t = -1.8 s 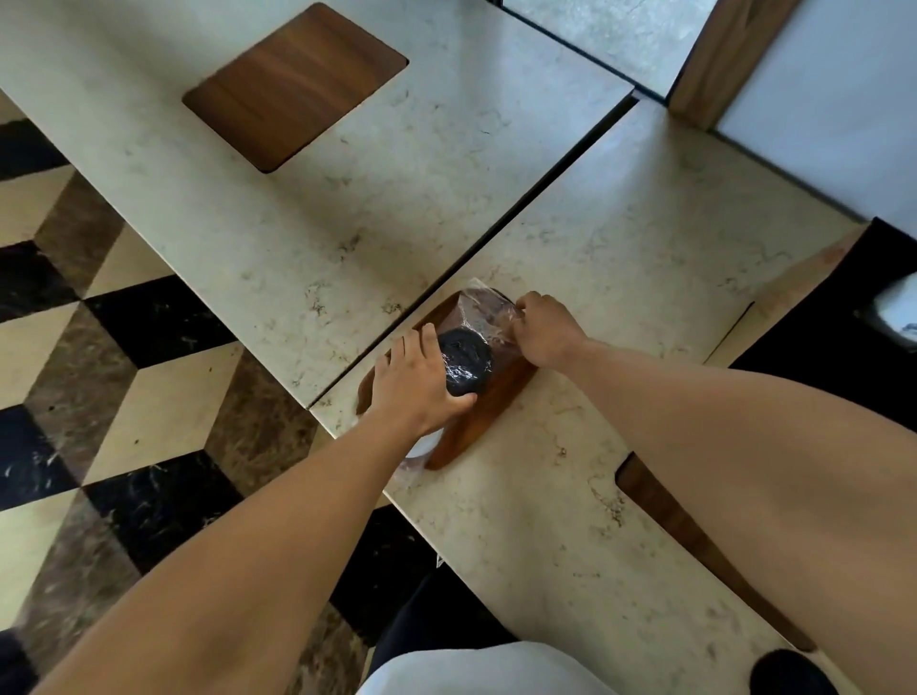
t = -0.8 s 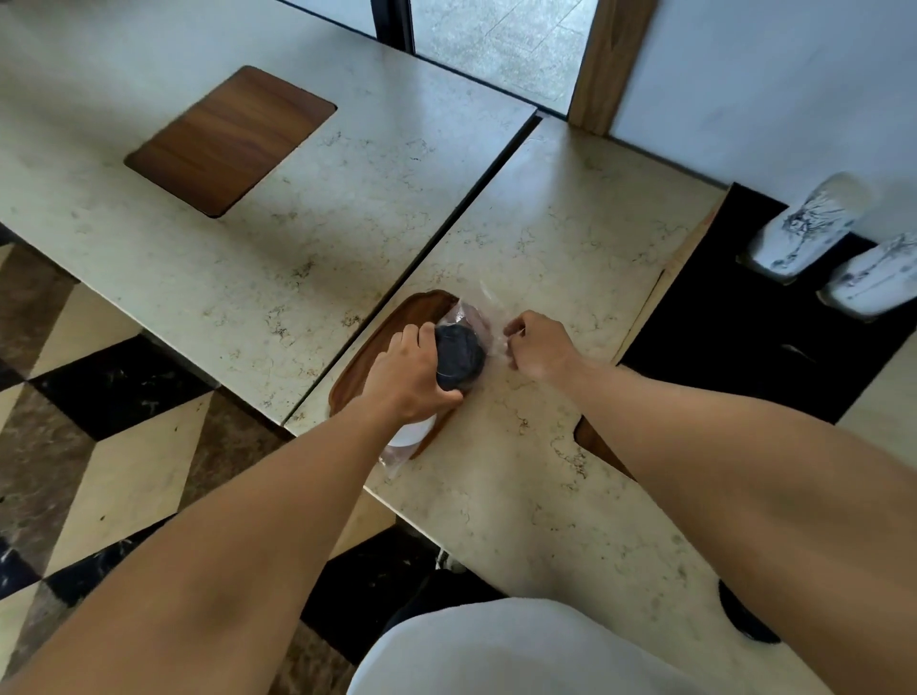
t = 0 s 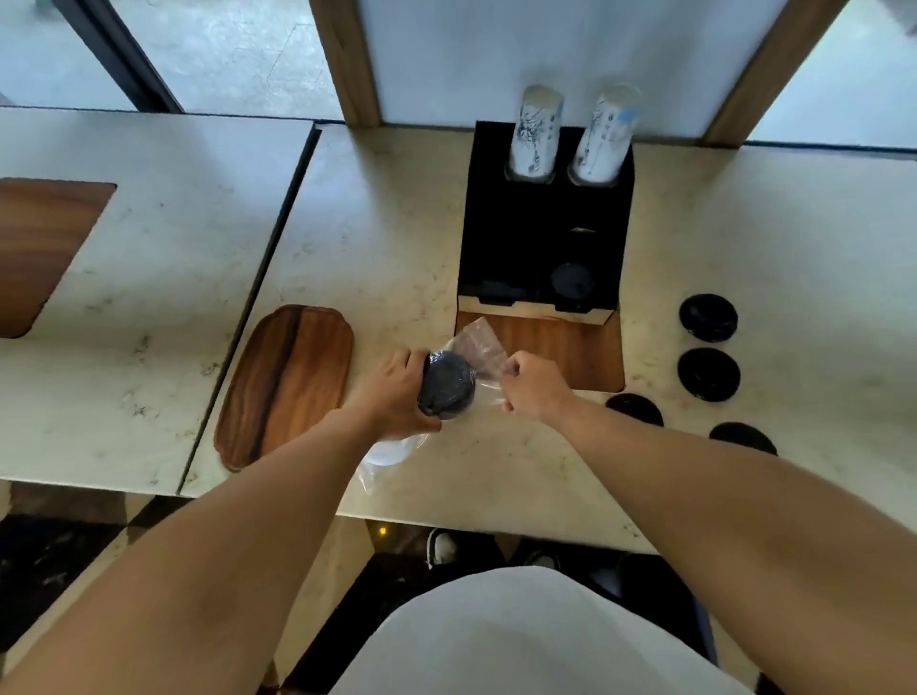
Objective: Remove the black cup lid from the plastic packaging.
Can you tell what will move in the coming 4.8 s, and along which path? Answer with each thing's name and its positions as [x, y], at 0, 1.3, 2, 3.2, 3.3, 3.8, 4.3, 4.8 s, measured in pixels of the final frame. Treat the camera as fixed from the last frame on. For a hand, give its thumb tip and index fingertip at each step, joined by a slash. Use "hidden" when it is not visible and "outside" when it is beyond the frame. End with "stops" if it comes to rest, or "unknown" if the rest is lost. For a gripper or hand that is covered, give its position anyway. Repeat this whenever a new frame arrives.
clear plastic bag: [437, 393] [495, 424] [483, 415] [494, 422] [495, 421] [497, 420] [492, 418] [481, 421]
black cup lid: [444, 384] [491, 419] [502, 417] [507, 420] [508, 419] [507, 419] [507, 417] [499, 418]
white cup lid: [390, 446] [430, 461] [423, 425] [416, 420] stops
left hand: [442, 428]/[429, 355] [481, 459]/[483, 386] [530, 431]/[505, 371] [531, 429]/[503, 383] [532, 428]/[503, 382] [533, 430]/[504, 384] [536, 429]/[505, 379] [520, 449]/[483, 379]
right hand: [496, 368]/[499, 377] [553, 434]/[553, 438] [531, 393]/[548, 397] [573, 386]/[578, 390] [574, 383]/[582, 389] [580, 362]/[577, 370] [560, 388]/[541, 408] [538, 405]/[527, 407]

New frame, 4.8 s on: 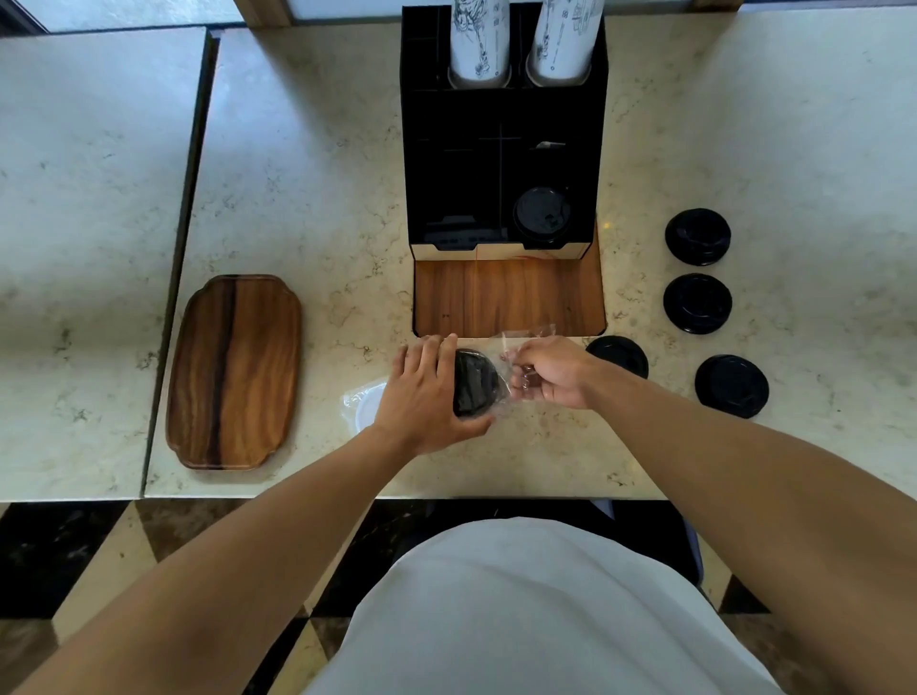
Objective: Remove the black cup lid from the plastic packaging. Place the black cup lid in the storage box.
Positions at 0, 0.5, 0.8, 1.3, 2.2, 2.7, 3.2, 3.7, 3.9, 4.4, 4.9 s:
clear plastic bag: [451, 387] [446, 389] [444, 390] [441, 389] [442, 388] [451, 385] [452, 339] [441, 333] [440, 338] stops
black cup lid: [470, 383] [463, 385] [462, 386] [457, 385] [456, 383] [487, 370] [548, 282] [528, 293] [516, 316] [511, 326] [506, 324]
left hand: [494, 415]/[450, 340] [481, 420]/[443, 351] [480, 418]/[442, 356] [475, 417]/[437, 357] [476, 413]/[436, 351] [471, 406]/[443, 358] [446, 367]/[421, 349] [437, 357]/[412, 344] stops
right hand: [512, 362]/[501, 365] [499, 377]/[497, 370] [479, 378]/[484, 375] [466, 381]/[477, 384] [460, 381]/[464, 373] [497, 360]/[496, 346] [556, 281]/[555, 276] [528, 298]/[543, 287] [512, 322]/[540, 293] [503, 328]/[536, 298] [492, 362]/[504, 282]

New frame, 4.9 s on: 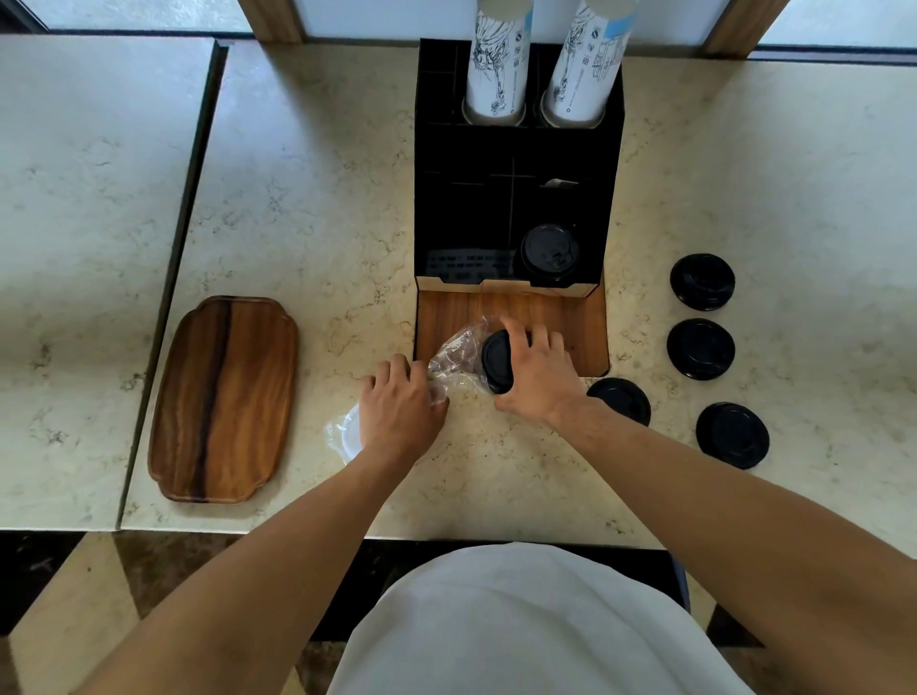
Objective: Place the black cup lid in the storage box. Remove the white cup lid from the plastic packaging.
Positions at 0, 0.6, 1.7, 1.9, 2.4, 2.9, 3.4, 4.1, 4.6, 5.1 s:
clear plastic bag: [438, 375] [438, 358] [442, 356] [441, 355] [441, 356] [441, 354] [441, 353] [443, 379] [438, 396] [422, 419]
black cup lid: [509, 361] [526, 327] [549, 238] stops
white cup lid: [355, 431] [355, 431] [355, 431] [355, 431] [355, 431] [355, 431] [355, 431] [363, 431] [393, 416] [400, 430]
left hand: [432, 393]/[412, 385] [437, 379]/[412, 370] [436, 377]/[413, 371] [436, 378]/[413, 372] [437, 375]/[413, 369] [438, 377]/[413, 371] [439, 377]/[413, 370] [460, 393]/[426, 377] [455, 430]/[412, 365] [421, 464]/[369, 401]
right hand: [493, 400]/[508, 319] [502, 354]/[546, 285] [522, 270]/[567, 203] [526, 271]/[567, 205] [526, 269]/[567, 207] [525, 270]/[565, 205] [519, 264]/[573, 197] [506, 341]/[491, 349] [492, 377]/[477, 376] [453, 404]/[437, 403]

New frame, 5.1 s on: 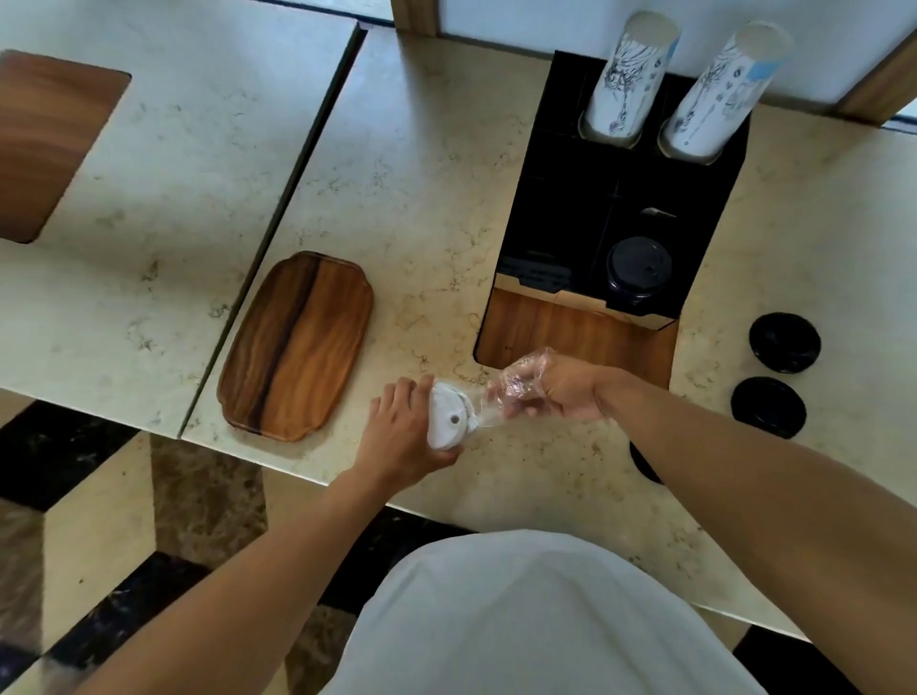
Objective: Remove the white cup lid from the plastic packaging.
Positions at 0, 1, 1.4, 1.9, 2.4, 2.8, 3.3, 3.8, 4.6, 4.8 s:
clear plastic bag: [473, 408] [479, 398] [483, 398] [483, 397] [470, 398] [456, 403] [441, 412] [423, 415] [410, 412] [415, 411]
white cup lid: [443, 416] [454, 403] [463, 404] [465, 400] [469, 398] [486, 390] [489, 371] [476, 387] [492, 374] [518, 352]
left hand: [462, 450]/[426, 379] [459, 455]/[427, 375] [462, 454]/[439, 376] [468, 450]/[441, 376] [452, 443]/[419, 397] [437, 434]/[404, 402] [418, 456]/[378, 416] [483, 438]/[451, 371] [468, 426]/[437, 372] [468, 426]/[437, 373]
right hand: [507, 401]/[491, 396] [483, 394]/[479, 389] [477, 404]/[478, 395] [467, 396]/[483, 403] [520, 401]/[505, 395] [518, 383]/[511, 382] [505, 368]/[503, 354] [485, 376]/[491, 373] [504, 358]/[512, 364] [533, 336]/[540, 348]

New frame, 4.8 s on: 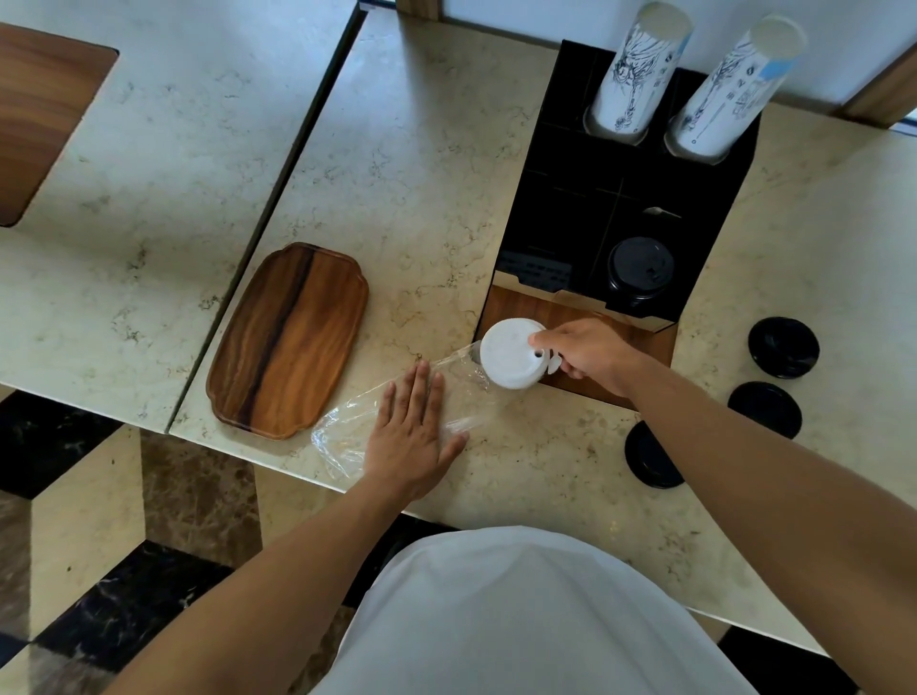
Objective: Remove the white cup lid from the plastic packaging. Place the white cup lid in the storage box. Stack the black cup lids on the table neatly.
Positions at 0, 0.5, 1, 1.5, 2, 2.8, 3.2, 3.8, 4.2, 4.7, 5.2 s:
clear plastic bag: [408, 410] [419, 391] [435, 351] [434, 340] [435, 337] [433, 337] [413, 358] [401, 381] [411, 347] stops
white cup lid: [514, 353] [530, 319] [555, 241] [542, 236] [537, 240] stops
black cup lid: [655, 454] [655, 454] [655, 454] [655, 454] [655, 454] [655, 454] [655, 454] [655, 454] [655, 454] [655, 454] [674, 456]
left hand: [462, 427]/[431, 371] [481, 395]/[427, 350] [472, 346]/[422, 316] [469, 342]/[422, 303] [468, 344]/[423, 305] [464, 353]/[407, 318] [445, 380]/[402, 338] [437, 401]/[405, 353] [510, 385]/[491, 335] [647, 432]/[641, 386] [643, 437]/[640, 412]
right hand: [530, 337]/[537, 349] [545, 327]/[543, 332] [562, 253]/[584, 253] [553, 242]/[561, 248] [556, 246]/[565, 247] [489, 329]/[484, 325] [450, 368]/[431, 337] [447, 368]/[426, 334] [536, 362]/[531, 326] [701, 452]/[718, 423] [650, 463]/[694, 441]

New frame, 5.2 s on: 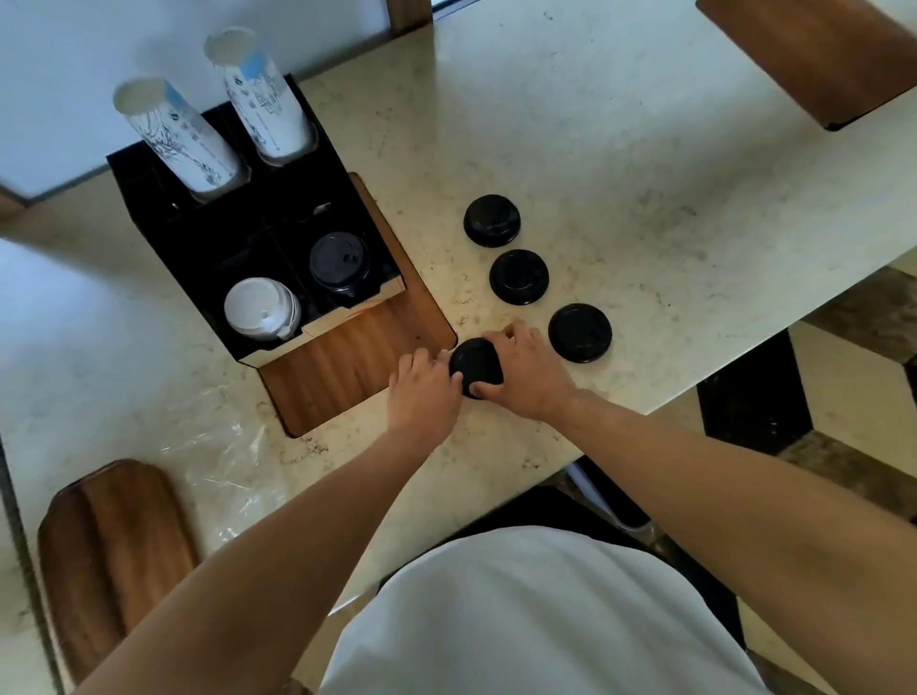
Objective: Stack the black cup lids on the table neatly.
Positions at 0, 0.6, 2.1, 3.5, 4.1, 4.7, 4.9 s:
black cup lid: [477, 367] [448, 364] [494, 381] [455, 330] [452, 317] [450, 303] [447, 299]
black cup lid: [579, 332] [579, 332] [568, 331] [454, 328] [453, 316] [450, 304] [447, 300]
black cup lid: [519, 277] [519, 277] [519, 277] [515, 274] [458, 308] [451, 304] [448, 301]
left hand: [455, 371]/[444, 353] [419, 348]/[439, 343] [476, 347]/[504, 351] [443, 296]/[464, 302] [427, 285]/[469, 293] [440, 276]/[461, 281] [438, 270]/[458, 276]
right hand: [473, 385]/[492, 338] [429, 384]/[471, 344] [550, 360]/[576, 298] [509, 299]/[520, 241] [446, 316]/[465, 277] [470, 246]/[482, 236] [470, 232]/[498, 195]

